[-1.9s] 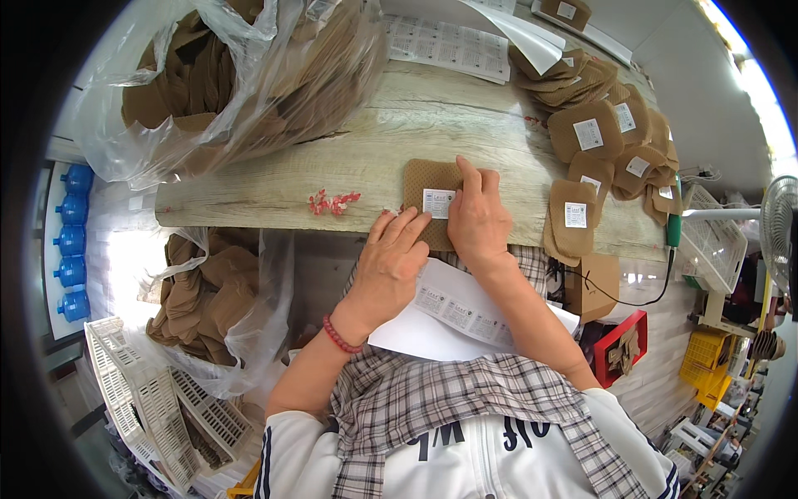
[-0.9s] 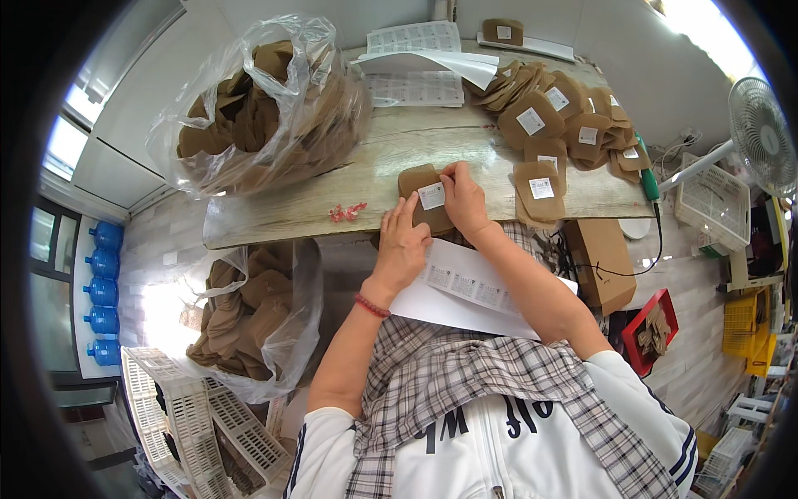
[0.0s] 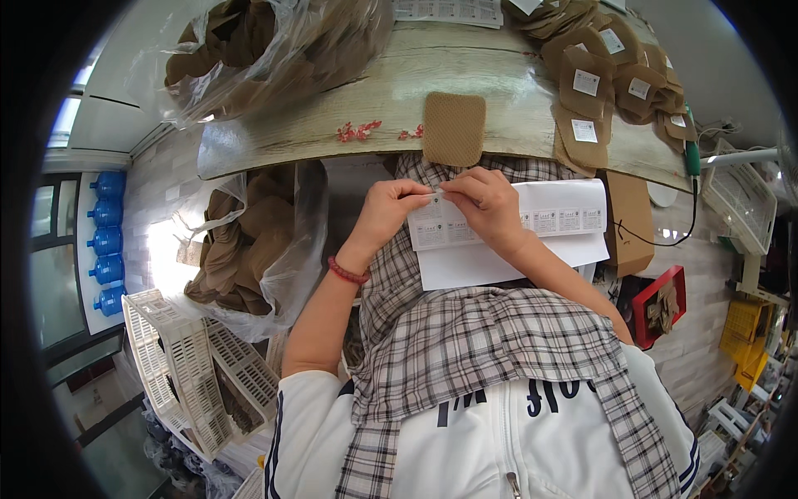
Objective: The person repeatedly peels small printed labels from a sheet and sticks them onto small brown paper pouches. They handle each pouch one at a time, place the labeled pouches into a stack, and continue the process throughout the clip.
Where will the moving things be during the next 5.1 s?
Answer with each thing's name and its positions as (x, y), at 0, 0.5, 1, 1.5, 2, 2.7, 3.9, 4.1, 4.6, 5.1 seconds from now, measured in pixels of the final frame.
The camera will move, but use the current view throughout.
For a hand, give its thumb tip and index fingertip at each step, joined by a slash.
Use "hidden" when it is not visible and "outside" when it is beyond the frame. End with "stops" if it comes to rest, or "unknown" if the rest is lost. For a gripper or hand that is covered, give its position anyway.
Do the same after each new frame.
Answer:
small printed label: hidden hidden hidden (434, 212) (464, 128) (462, 136) (458, 133) (455, 130) (453, 126) (452, 122)
left hand: (428, 195)/(431, 198) (423, 197)/(427, 199) (429, 197)/(431, 204) (430, 188)/(426, 189) (432, 178)/(436, 174) (431, 179)/(439, 174) (436, 183)/(435, 179) (437, 181)/(437, 177) (438, 175)/(437, 173) (440, 173)/(440, 169)
right hand: (448, 197)/(445, 186) (442, 207)/(437, 197) (441, 200)/(443, 197) (454, 225)/(453, 225) (478, 120)/(479, 119) (474, 126)/(478, 124) (481, 118)/(482, 110) (479, 113)/(481, 112) (467, 116)/(472, 100) (458, 116)/(473, 102)

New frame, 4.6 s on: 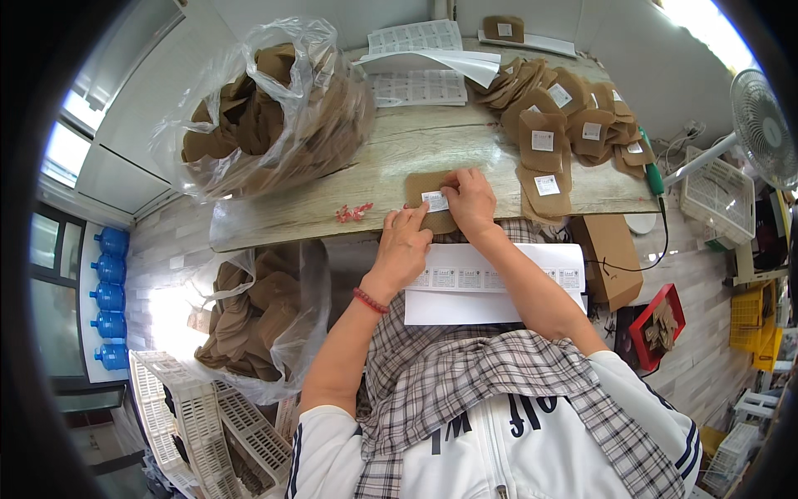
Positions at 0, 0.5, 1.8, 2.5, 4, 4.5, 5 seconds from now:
brown pouch: (433, 200) (432, 196) (521, 150) stops
white label sheet: (480, 284) (480, 284) (452, 313) (449, 315) (428, 308) stops
small printed label: (434, 201) (433, 198) (521, 151) stops
left hand: (425, 247)/(424, 245) (427, 244)/(426, 240) (421, 309)/(436, 278) (411, 299)/(419, 284) (424, 292)/(423, 284) (437, 278)/(436, 274) (441, 275)/(443, 270)
right hand: (445, 191)/(448, 176) (438, 191)/(449, 177) (470, 296)/(454, 272) (483, 298)/(505, 270) (476, 279)/(479, 271) (475, 269)/(471, 256) (482, 266)/(477, 258)

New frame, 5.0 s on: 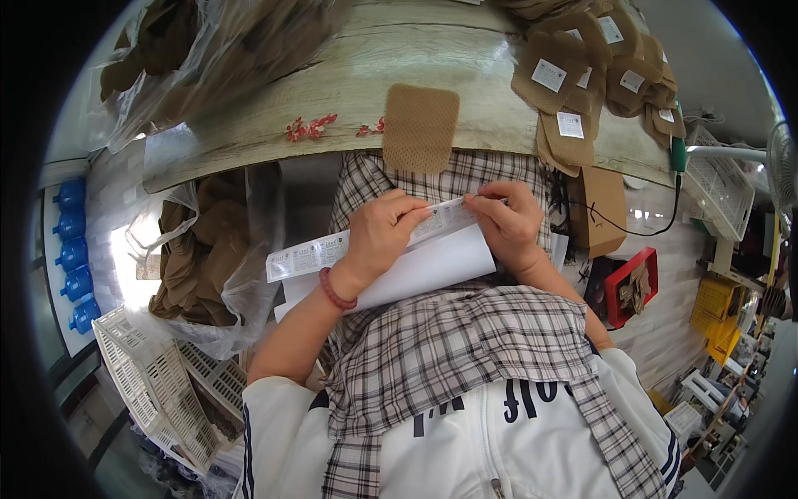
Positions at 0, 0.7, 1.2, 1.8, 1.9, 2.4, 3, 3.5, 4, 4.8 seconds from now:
brown pouch: (419, 128) (419, 128) (419, 128) (419, 128) (419, 128) (419, 128) (419, 128) (531, 93) (534, 97) (547, 53)
white label sheet: (399, 254) (355, 242) (355, 242) (355, 242) (355, 242) (355, 242) (355, 242) (394, 239) (395, 233) (412, 219)
small printed label: (451, 208) (441, 123) (430, 130) (429, 132) (429, 131) (422, 131) (425, 129) (530, 94) (533, 105) (545, 52)
bunch of labeled brown pouches: (569, 130) (569, 130) (569, 130) (569, 130) (569, 130) (569, 130) (569, 130) (568, 103) (567, 83) (651, 47)
left hand: (423, 213)/(425, 205) (421, 200)/(416, 204) (416, 194)/(415, 196) (414, 195)/(418, 196) (413, 195)/(418, 197) (411, 192)/(414, 192) (417, 187)/(413, 187) (430, 191)/(424, 191) (431, 185)/(423, 185) (449, 174)/(445, 175)
right hand: (476, 207)/(472, 198) (460, 119)/(460, 121) (443, 120)/(448, 120) (442, 121)/(448, 122) (441, 121)/(448, 121) (437, 127)/(443, 115) (461, 115)/(473, 95) (541, 81)/(566, 75) (530, 96)/(593, 83) (660, 48)/(691, 53)

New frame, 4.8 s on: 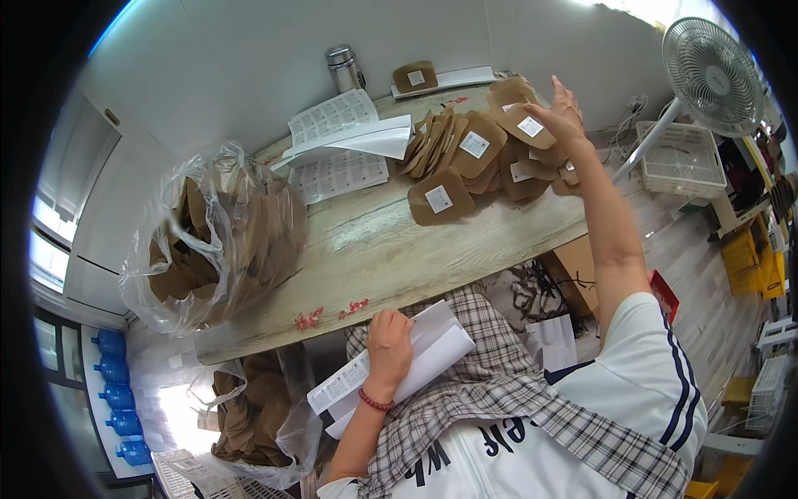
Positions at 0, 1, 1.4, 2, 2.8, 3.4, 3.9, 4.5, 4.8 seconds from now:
white label sheet: (399, 362) (421, 352) (420, 354) (426, 333) stops
bunch of labeled brown pouches: (524, 117) (538, 128) (522, 132) stops
stack of brown pouches: hidden hidden hidden hidden (203, 211) (148, 233) (366, 273) (395, 267) (381, 278)
stack of brown pouches: hidden hidden hidden (209, 202) (220, 193) (205, 156) (440, 190) (421, 247) (385, 265)
left hand: (410, 324)/(406, 325) (461, 305)/(454, 309) (460, 309)/(450, 296) (196, 237)/(199, 230) (219, 200)/(218, 202) (157, 257)/(144, 249) (362, 292)/(363, 266) (421, 287)/(416, 240) (378, 276)/(364, 242)
right hand: (530, 111)/(555, 89) (544, 89)/(546, 80) (249, 269)/(234, 272) (254, 199)/(252, 169) (241, 196)/(239, 160) (231, 130)/(230, 125) (478, 178)/(466, 169) (444, 219)/(431, 231) (420, 237)/(418, 237)

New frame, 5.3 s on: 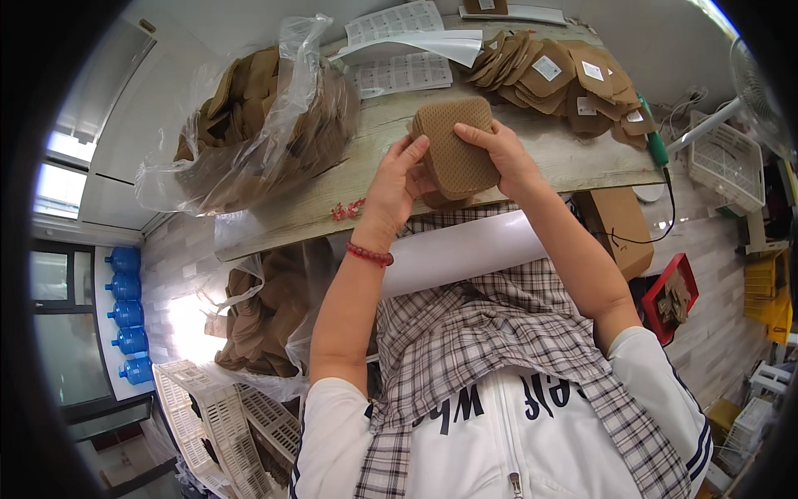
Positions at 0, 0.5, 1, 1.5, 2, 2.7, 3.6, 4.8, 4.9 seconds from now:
white label sheet: (461, 252) (461, 254) (468, 290) (453, 297) (449, 284) (428, 282) (403, 249) stops
small printed label: hidden hidden hidden hidden hidden (457, 239) (448, 151) stops
stack of brown pouches: (456, 148) (439, 159) (443, 164) stops
left hand: (419, 136)/(426, 135) (425, 239)/(421, 226) (439, 305)/(442, 290) (450, 278)/(450, 268) (456, 255)/(454, 249) (441, 244)/(441, 244) (443, 214)/(435, 212) stops
right hand: (459, 123)/(456, 121) (428, 149)/(473, 117) (503, 265)/(506, 244) (496, 267)/(494, 246) (498, 237)/(497, 225) (481, 249)/(477, 242) (463, 144)/(468, 145) stops

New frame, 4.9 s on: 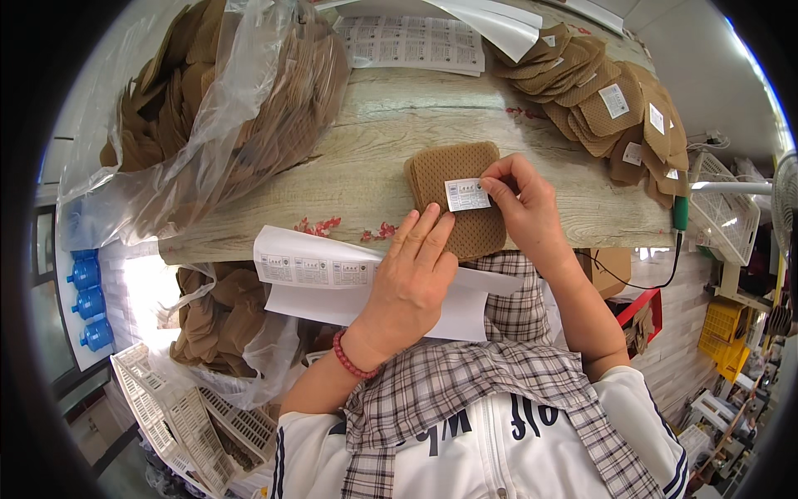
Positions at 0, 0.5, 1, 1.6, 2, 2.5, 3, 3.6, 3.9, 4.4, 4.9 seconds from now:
small printed label: (468, 193) (467, 195) (467, 195) (467, 195) (466, 189) (480, 152) hidden hidden hidden hidden hidden
stack of brown pouches: (456, 202) (456, 202) (456, 202) (456, 202) (456, 202) (456, 202) (456, 205) (465, 206) (475, 208) (460, 192) (462, 186)
stack of brown pouches: (456, 198) (456, 198) (456, 198) (456, 198) (456, 198) (456, 198) (462, 210) (472, 211) (482, 214) (466, 196) (470, 190)
brown pouch: (460, 197) (460, 197) (460, 197) (460, 197) (459, 187) (467, 151) (527, 166) (548, 178) (546, 205) (505, 228) hidden
left hand: (446, 267)/(439, 265) (447, 268)/(440, 271) (447, 267)/(440, 269) (446, 263)/(439, 262) (445, 266)/(438, 268) (435, 257)/(429, 255) (436, 248)/(430, 245) (444, 247)/(439, 245) (449, 251)/(444, 246) (457, 242)/(448, 230) (466, 232)/(456, 218)
right hand: (485, 181)/(492, 180) (483, 184)/(491, 181) (499, 176)/(503, 150) (495, 166)/(500, 155) (474, 171)/(475, 162) (491, 139)/(472, 141) (516, 155)/(503, 158) (538, 166)/(523, 169) (607, 146)/(564, 152) (489, 192)/(489, 191) (487, 208)/(493, 192)

